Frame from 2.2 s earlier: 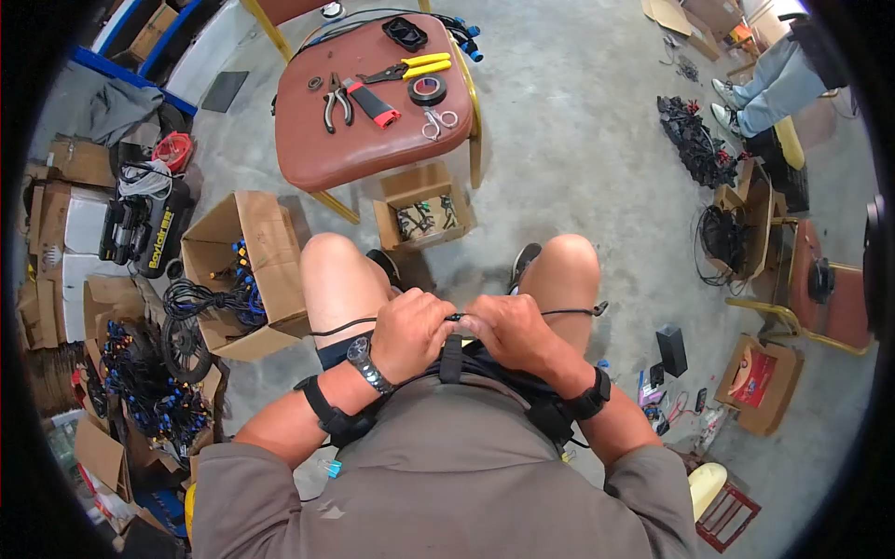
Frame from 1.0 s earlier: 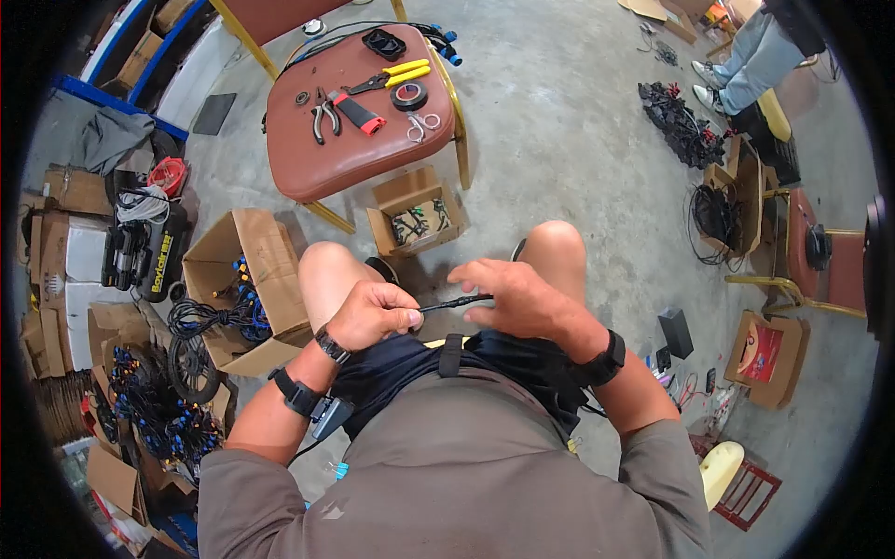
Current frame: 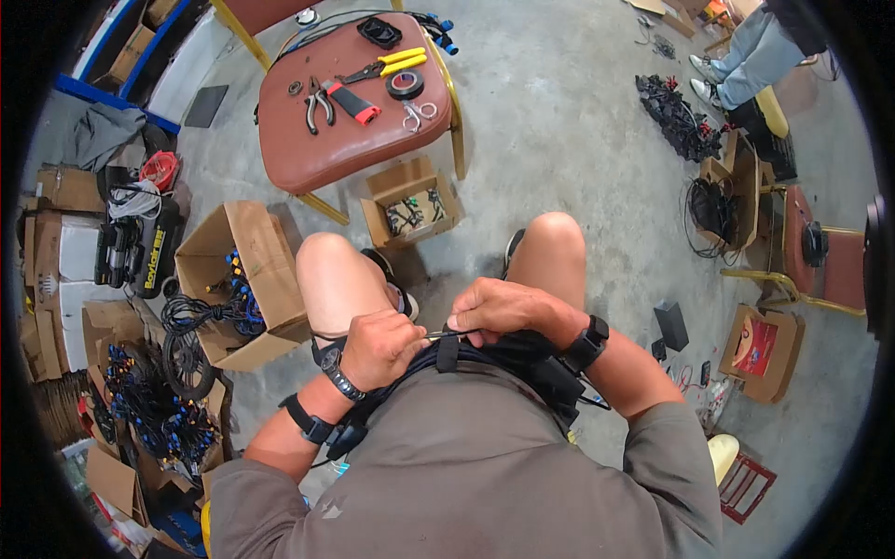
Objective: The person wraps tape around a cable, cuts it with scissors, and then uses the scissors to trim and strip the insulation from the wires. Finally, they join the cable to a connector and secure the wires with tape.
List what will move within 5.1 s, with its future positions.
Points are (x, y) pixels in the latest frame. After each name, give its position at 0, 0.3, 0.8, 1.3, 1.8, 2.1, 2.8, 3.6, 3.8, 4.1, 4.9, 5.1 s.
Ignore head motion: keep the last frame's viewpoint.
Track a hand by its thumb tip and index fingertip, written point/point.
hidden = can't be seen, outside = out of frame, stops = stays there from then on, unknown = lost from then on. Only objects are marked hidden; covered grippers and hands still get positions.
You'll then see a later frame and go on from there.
black cable with connectors: (441, 334) (443, 325) (441, 321) (443, 272) (439, 287) (433, 285) (431, 271) (423, 284) (427, 292) (427, 297) (441, 308) (441, 309)
left hand: (424, 343)/(417, 334) (414, 333)/(406, 325) (391, 329)/(384, 322) (293, 294)/(288, 291) (280, 305)/(282, 303) (281, 297)/(282, 293) (419, 292)/(424, 263) (439, 299)/(432, 287) (445, 301)/(436, 290) (446, 303)/(434, 293) (445, 316)/(438, 308) (444, 318)/(436, 310)
right hand: (454, 322)/(466, 336) (476, 264)/(467, 272) (478, 320)/(496, 330) (596, 260)/(597, 256) (607, 251)/(604, 246) (595, 244)/(586, 226) (601, 254)/(596, 242) (602, 255)/(601, 257) (605, 261)/(603, 263) stops

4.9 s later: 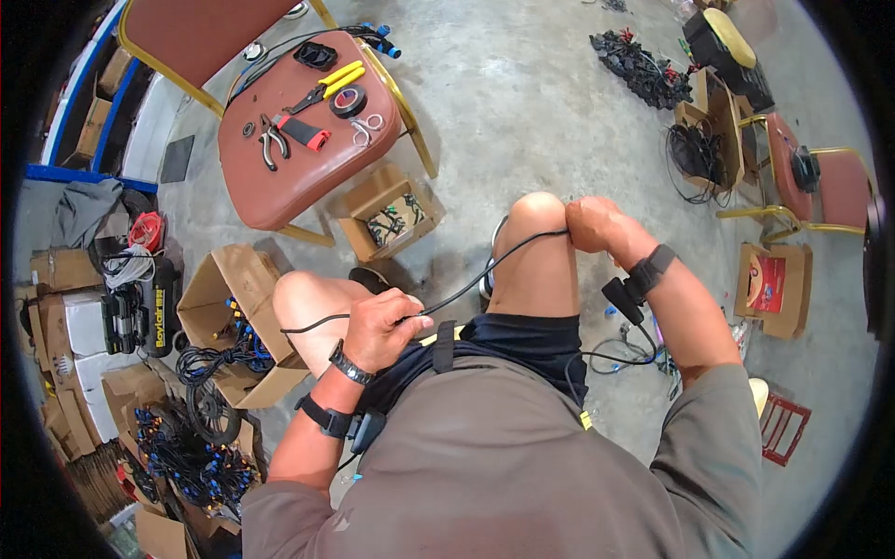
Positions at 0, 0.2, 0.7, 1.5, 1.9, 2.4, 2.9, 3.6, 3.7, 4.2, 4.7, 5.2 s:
black cable with connectors: (424, 313) (424, 314) (413, 306) (415, 292) (421, 288) (429, 306) (426, 308) (427, 311) (426, 312) (421, 299) (377, 241) (404, 233)
left hand: (426, 321)/(417, 315) (425, 324)/(416, 317) (395, 319)/(385, 302) (265, 332)/(267, 325) (264, 322)/(262, 318) (292, 329)/(285, 329) (292, 331)/(288, 332) (292, 329)/(290, 329) (293, 329)/(290, 330) (298, 316)/(296, 315) (279, 315)/(274, 312) (294, 308)/(292, 301)
right hand: (579, 232)/(581, 234) (578, 234)/(581, 234) (580, 237)/(583, 232) (590, 232)/(583, 215) (582, 239)/(578, 217) (566, 241)/(562, 215) (561, 238)/(558, 211) (568, 245)/(559, 217) (568, 246)/(558, 216) (558, 237)/(555, 208) (553, 195)/(564, 188) (547, 226)/(555, 234)

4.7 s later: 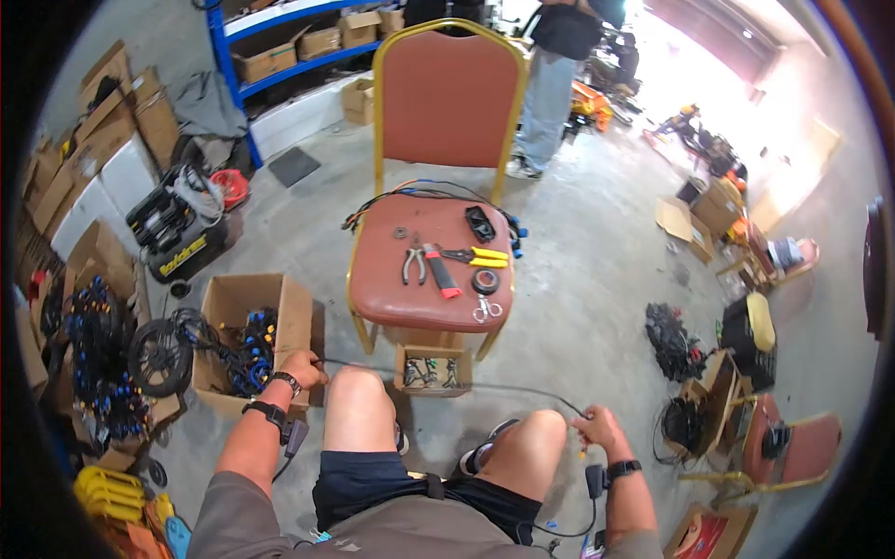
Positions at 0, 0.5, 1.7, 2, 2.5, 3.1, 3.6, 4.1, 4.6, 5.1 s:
black cable with connectors: (445, 387) (464, 393) (457, 390) (454, 389) (452, 390) (453, 390) (463, 391) (471, 366) (461, 322) (454, 322)
left hand: (325, 377)/(320, 371) (338, 382)/(339, 376) (337, 388)/(335, 387) (335, 391)/(333, 387) (332, 390)/(330, 385) (334, 387)/(331, 381) (334, 386)/(332, 384) (326, 362)/(324, 364) (314, 356)/(320, 354) (328, 379)/(339, 358)
right hand: (574, 420)/(582, 419) (559, 439)/(559, 446) (560, 443)/(558, 446) (563, 437)/(561, 432) (568, 437)/(562, 429) (569, 436)/(569, 429) (572, 437)/(570, 433) (584, 416)/(582, 411) (588, 419)/(591, 406) (579, 420)/(580, 402)

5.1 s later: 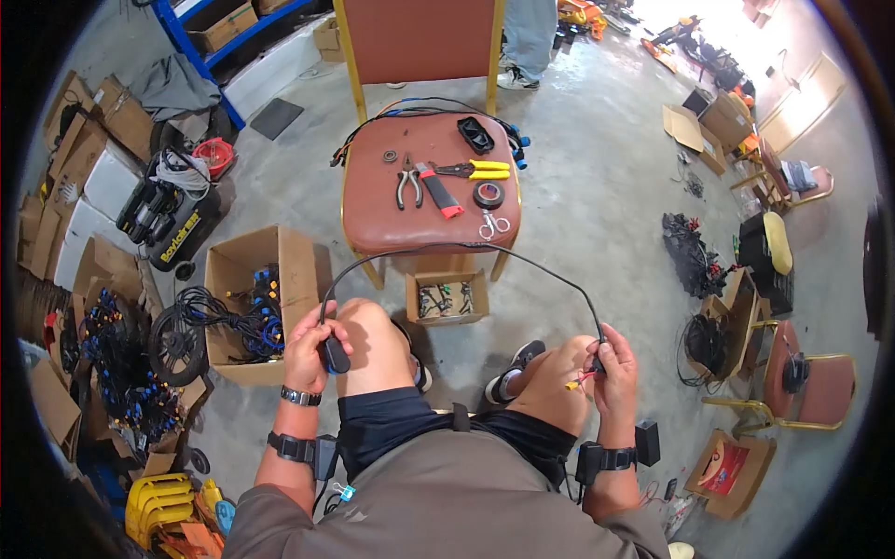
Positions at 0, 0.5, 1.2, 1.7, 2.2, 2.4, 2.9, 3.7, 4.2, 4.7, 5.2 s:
black cable with connectors: (454, 245) (470, 222) (538, 209) (476, 352) (483, 383) (467, 351) (491, 343) (457, 336) (407, 328) stops
left hand: (327, 328)/(336, 303) (335, 325)/(346, 302) (431, 356)/(437, 359) (457, 390)/(455, 379) (476, 389)/(481, 387) (468, 361)/(473, 369) (488, 354)/(485, 357) (459, 349)/(465, 360) (412, 339)/(422, 340) (413, 339)/(420, 353) (412, 343)/(417, 357)
right hand: (605, 345)/(604, 325) (593, 347)/(592, 323) (586, 367)/(586, 332) (587, 374)/(580, 360) (507, 392)/(497, 380) (549, 360)/(550, 345) (513, 356)/(514, 329) (503, 359)/(500, 350) (499, 285)/(500, 269) (482, 232)/(484, 219) (490, 230)/(492, 211)

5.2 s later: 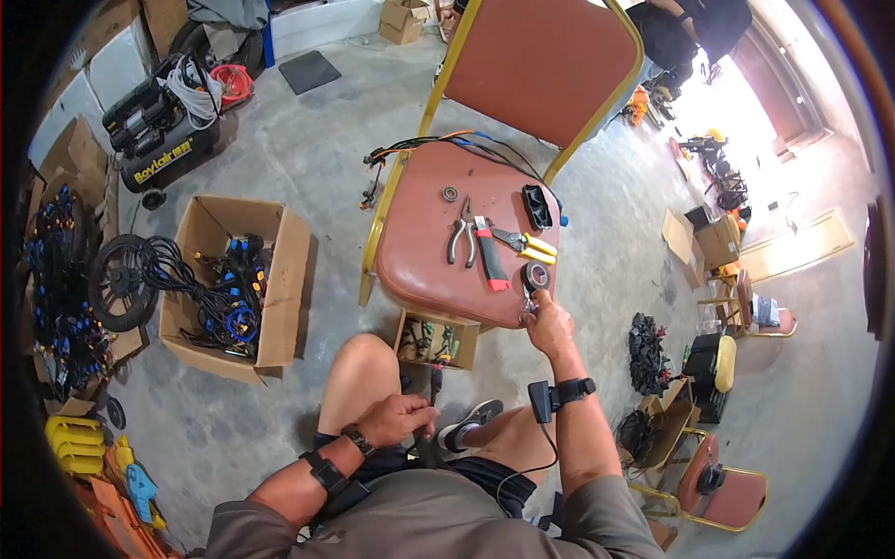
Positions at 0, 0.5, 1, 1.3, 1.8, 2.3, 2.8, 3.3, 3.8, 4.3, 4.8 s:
black cable with connectors: (432, 400) (427, 393) (486, 407) (525, 436) (539, 448) (562, 440) (541, 430) (553, 442) (545, 432) (536, 424) (538, 434)
small silver scissors: (529, 307) (515, 342) (514, 420) (547, 424) (592, 417) (639, 394) (610, 392) (595, 424) (579, 399) (582, 387) (585, 420)
left hand: (435, 412)/(433, 425) (430, 408)/(437, 403) (485, 417)/(494, 405) (521, 442)/(527, 437) (519, 445)/(522, 439) (520, 442)/(523, 434) (527, 443)/(528, 439) (528, 447)/(527, 447) (529, 441)/(527, 435) (521, 425)/(512, 433) (520, 435)/(513, 445)
right hand: (528, 315)/(536, 297) (520, 354)/(517, 345) (519, 439)/(515, 419) (552, 441)/(553, 410) (593, 430)/(597, 410) (642, 411)/(644, 390) (615, 399)/(613, 385) (591, 434)/(607, 420) (584, 423)/(584, 416) (582, 410)/(581, 388) (571, 437)/(590, 410)

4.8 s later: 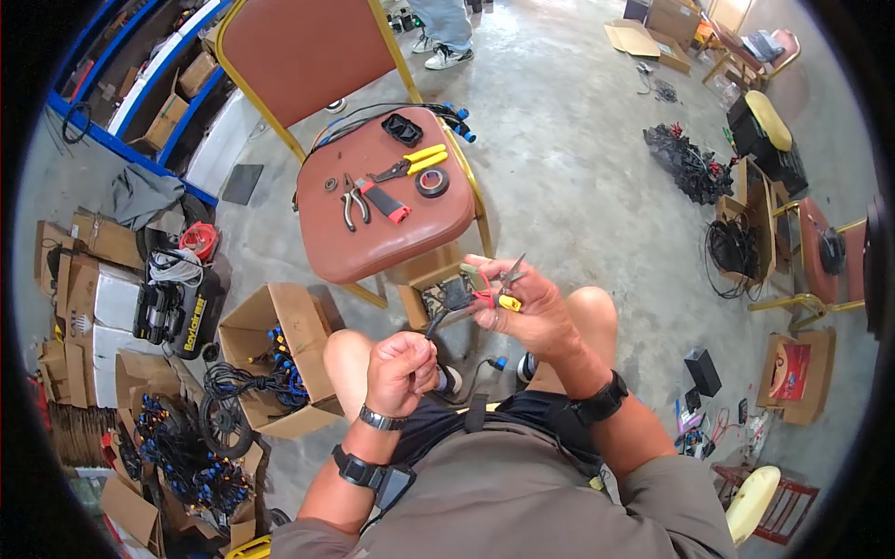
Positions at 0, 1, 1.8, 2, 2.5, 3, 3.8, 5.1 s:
black cable with connectors: (431, 330) (459, 353) (440, 337) (445, 337) (451, 332) (458, 339) (452, 335) (472, 360)
small silver scissors: (506, 284) (481, 320) (489, 356) (491, 344) (485, 335) (490, 340) (486, 345) (518, 291)
left hand: (419, 340)/(425, 353) (458, 358)/(473, 361) (436, 341)/(451, 332) (437, 342)/(449, 328) (444, 341)/(452, 323) (454, 349)/(462, 330) (449, 343)/(455, 326) (472, 366)/(479, 366)
right hand: (480, 313)/(480, 270) (472, 323)/(475, 302) (504, 376)/(498, 350) (516, 357)/(510, 342) (515, 345)/(513, 334) (524, 347)/(520, 339) (513, 361)/(515, 354) (504, 305)/(499, 298)

